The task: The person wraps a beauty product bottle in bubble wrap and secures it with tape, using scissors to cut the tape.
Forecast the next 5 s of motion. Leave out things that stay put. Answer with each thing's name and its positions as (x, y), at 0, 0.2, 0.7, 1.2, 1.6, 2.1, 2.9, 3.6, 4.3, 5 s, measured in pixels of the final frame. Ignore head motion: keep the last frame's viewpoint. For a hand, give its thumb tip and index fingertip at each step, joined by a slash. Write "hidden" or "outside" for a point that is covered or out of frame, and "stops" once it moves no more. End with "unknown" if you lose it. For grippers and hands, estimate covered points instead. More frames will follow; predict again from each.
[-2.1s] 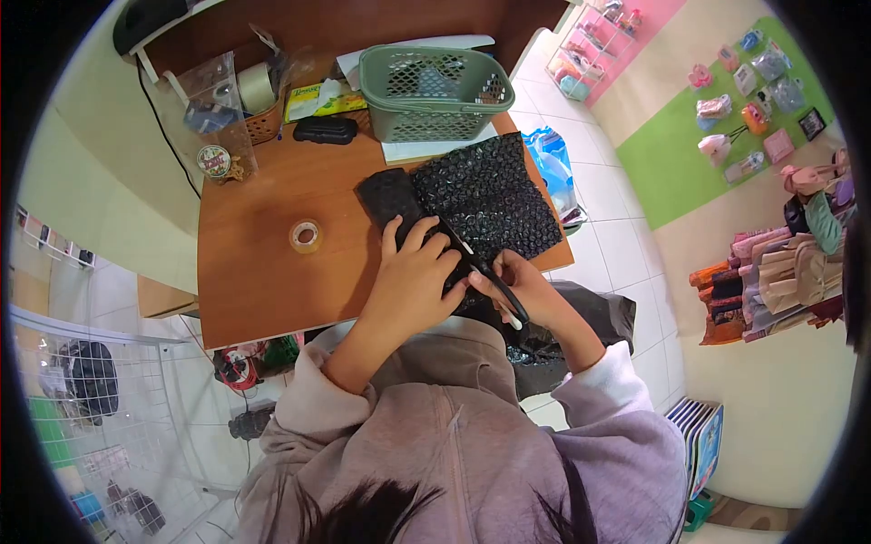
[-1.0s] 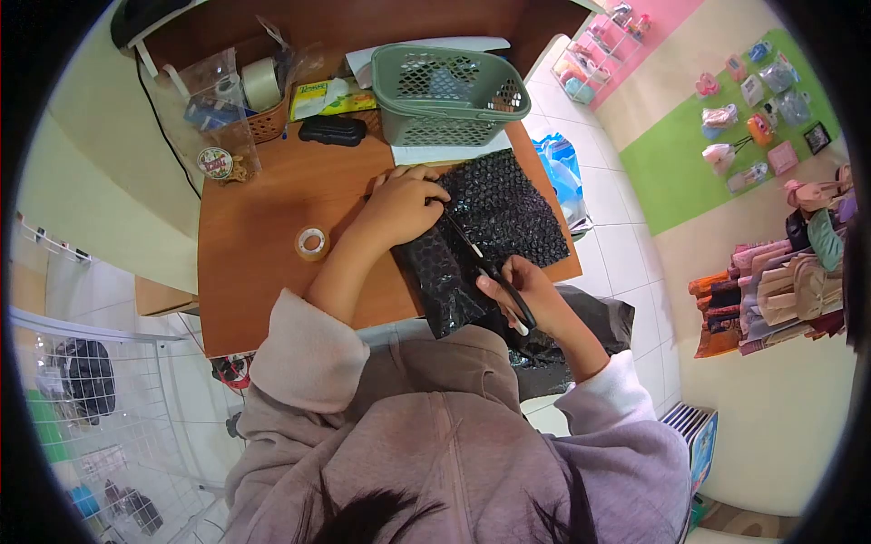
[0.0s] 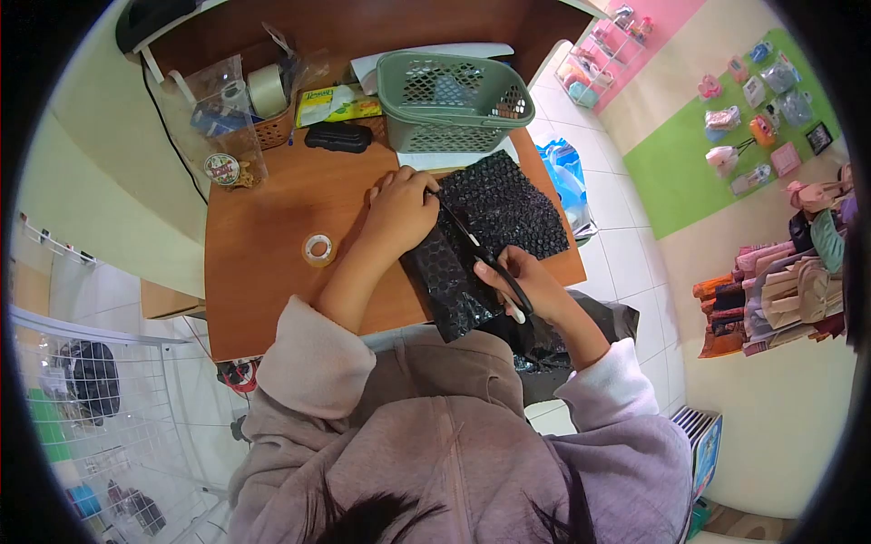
black and white scissors: (485, 253) (485, 252) (484, 244) (485, 240) (484, 232) (481, 225) (491, 221) (526, 258) stops
small roll of clear tape: (317, 249) (317, 249) (317, 249) (317, 249) (317, 249) (317, 249) (317, 249) (317, 249) (317, 249) (341, 244)
bottle in black bubble wrap: (441, 268) (441, 267) (440, 266) (439, 267) (439, 265) (439, 265) (440, 260) (449, 264) (430, 261) (425, 280)
piece of black bubble wrap: (505, 207) (505, 207) (505, 207) (505, 207) (505, 207) (505, 207) (505, 207) (592, 129) (432, 90) (476, 112)
left hand: (428, 199)/(432, 185) (426, 199)/(431, 196) (425, 199)/(432, 191) (416, 189)/(417, 177) (418, 189)/(417, 184) (417, 191)/(417, 186) (417, 190)/(417, 184) (434, 257)/(447, 240) (421, 345)/(428, 342) (347, 272)/(343, 252)
right hand: (474, 264)/(505, 272) (474, 263)/(506, 272) (469, 255)/(501, 265) (474, 253)/(504, 260) (467, 243)/(493, 254) (465, 241)/(494, 242) (475, 257)/(491, 235) (592, 122)/(594, 119) (448, 77)/(454, 66) (426, 265)/(423, 233)

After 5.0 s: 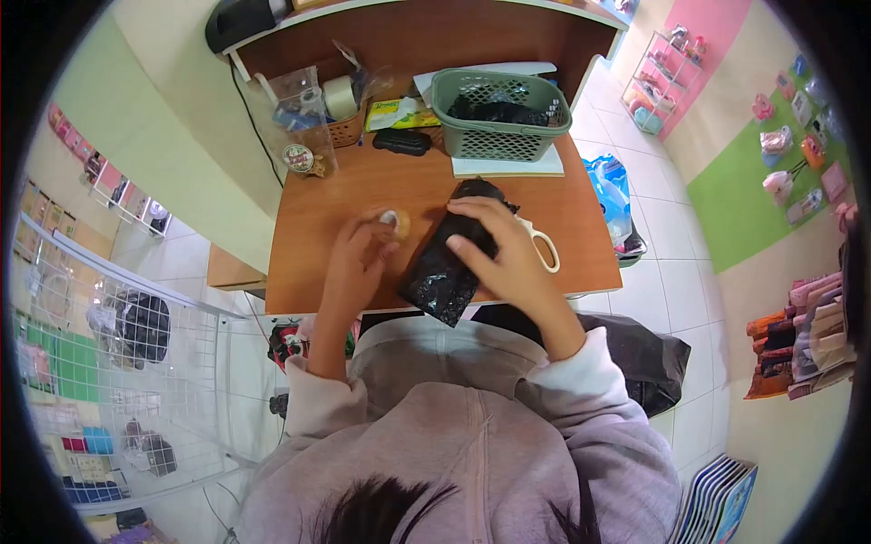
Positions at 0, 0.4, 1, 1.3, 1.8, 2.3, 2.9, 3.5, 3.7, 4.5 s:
small roll of clear tape: (392, 224) (441, 241) (442, 251) (447, 254) (460, 263) (453, 258) (456, 261) (449, 265) (444, 271) (450, 264)
bottle in black bubble wrap: (453, 252) (468, 219) stops
left hand: (394, 247)/(392, 229) (442, 267)/(441, 250) (452, 280)/(441, 258) (465, 284)/(449, 260) (470, 296)/(457, 274) (468, 293)/(450, 269) (460, 291)/(449, 268) (467, 293)/(449, 277) (456, 303)/(439, 277) (460, 294)/(448, 273)
right hand: (456, 240)/(456, 213) (447, 268)/(456, 220) (460, 276)/(463, 245) (462, 276)/(466, 241) (475, 269)/(477, 234) (460, 284)/(467, 239) (460, 280)/(469, 243) (454, 287)/(462, 249) (443, 302)/(451, 250) (464, 284)/(467, 249)

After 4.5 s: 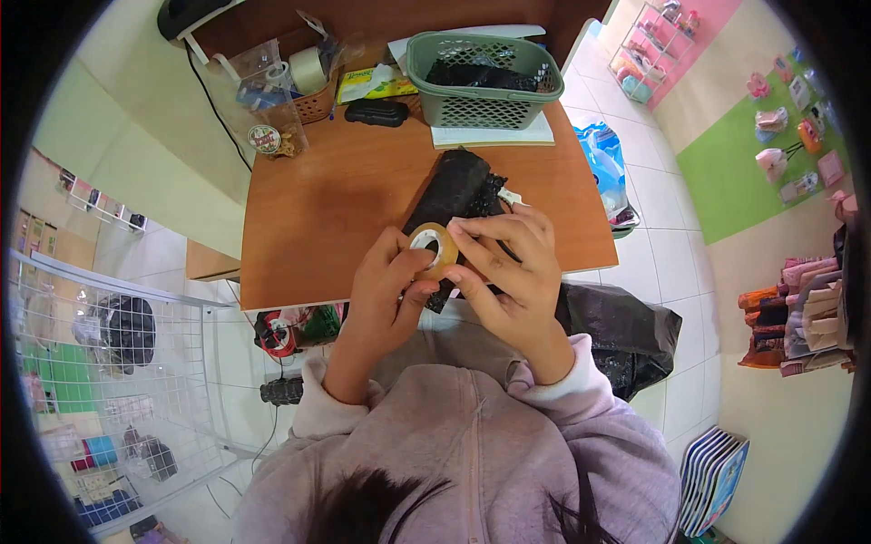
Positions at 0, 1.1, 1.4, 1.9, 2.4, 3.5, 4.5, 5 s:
small roll of clear tape: (431, 250) (436, 248) (429, 249) (436, 256) (441, 257) (438, 256) (441, 253) (440, 266)
left hand: (444, 285)/(430, 260) (445, 279)/(429, 257) (441, 283)/(432, 258) (441, 291)/(434, 264) (442, 291)/(437, 264) (446, 292)/(439, 265) (447, 287)/(430, 263) (452, 298)/(446, 274)
right hand: (448, 274)/(450, 235) (454, 266)/(452, 239) (450, 278)/(446, 262) (435, 291)/(438, 238) (454, 268)/(458, 231) (449, 287)/(454, 237) (450, 284)/(456, 243) (449, 284)/(453, 236)

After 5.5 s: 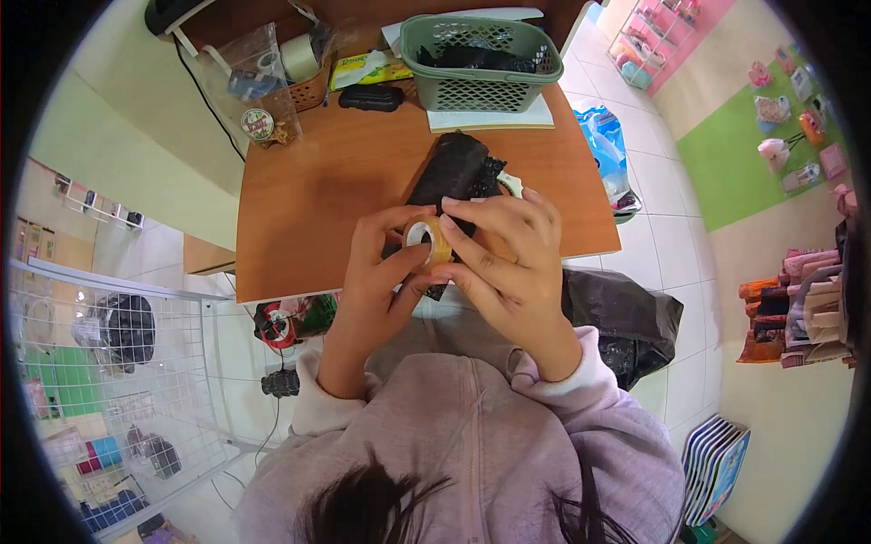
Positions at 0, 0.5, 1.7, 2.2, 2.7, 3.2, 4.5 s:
small roll of clear tape: (427, 242) (430, 246) (435, 249) (432, 245) (428, 256) stops
left hand: (442, 275)/(431, 247) (432, 273)/(435, 254) (437, 282)/(429, 263) (441, 278)/(428, 259) (431, 284)/(426, 262) (437, 292)/(429, 269) (424, 286)/(432, 268)
right hand: (443, 277)/(440, 230) (435, 285)/(440, 223) (447, 285)/(445, 224) (449, 279)/(445, 232) (457, 282)/(451, 254) (456, 278)/(461, 264) (459, 285)/(467, 267)

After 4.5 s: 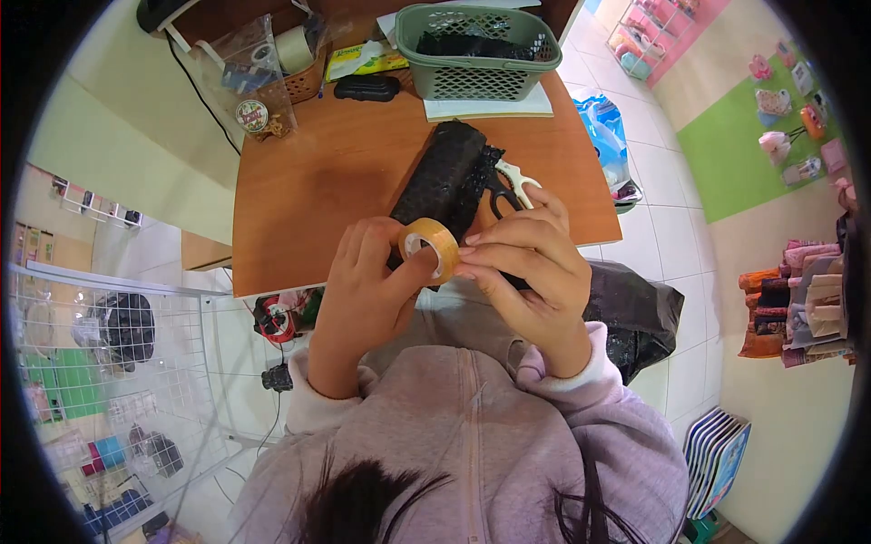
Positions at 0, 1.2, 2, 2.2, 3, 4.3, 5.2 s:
small roll of clear tape: (427, 252) (434, 250) (441, 258) (442, 256) (432, 244) (449, 254) (447, 249)
left hand: (421, 277)/(430, 258) (428, 279)/(434, 259) (422, 281)/(439, 263) (424, 277)/(442, 261) (423, 268)/(434, 252) (437, 277)/(452, 260) (439, 277)/(451, 256)
right hand: (457, 276)/(465, 257) (465, 273)/(468, 254) (475, 276)/(483, 262) (478, 276)/(484, 260) (467, 251)/(473, 245) (482, 246)/(494, 246) (478, 254)/(477, 231)

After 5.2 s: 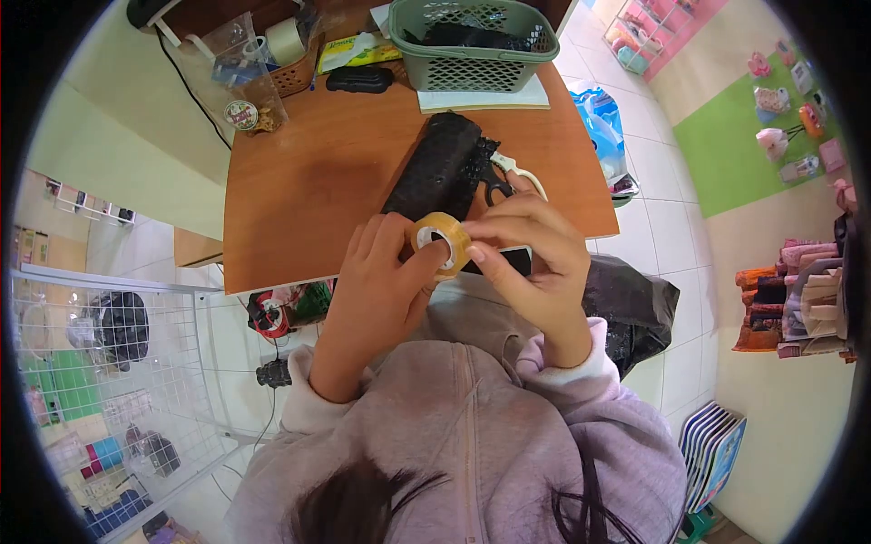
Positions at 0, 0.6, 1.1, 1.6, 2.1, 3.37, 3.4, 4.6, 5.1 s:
small roll of clear tape: (440, 245) (428, 227) (437, 236) (419, 228) (410, 223) (536, 223) (533, 225) (473, 278) (461, 270)
bottle in black bubble wrap: (434, 177) (434, 177) (434, 177) (434, 177) (434, 177) (435, 180) (434, 179) (400, 160) (393, 152)
left hand: (432, 273)/(444, 252) (441, 260)/(430, 235) (447, 274)/(438, 248) (414, 244)/(411, 235) (424, 244)/(407, 244) (471, 258)/(443, 214) (470, 259)/(443, 215) (375, 192)/(371, 182) (375, 181)/(379, 164)
right hand: (472, 250)/(471, 227) (460, 244)/(468, 235) (458, 235)/(474, 216) (453, 258)/(484, 237) (497, 224)/(572, 182) (618, 197)/(643, 160) (615, 201)/(640, 163) (504, 252)/(514, 205) (493, 248)/(494, 205)

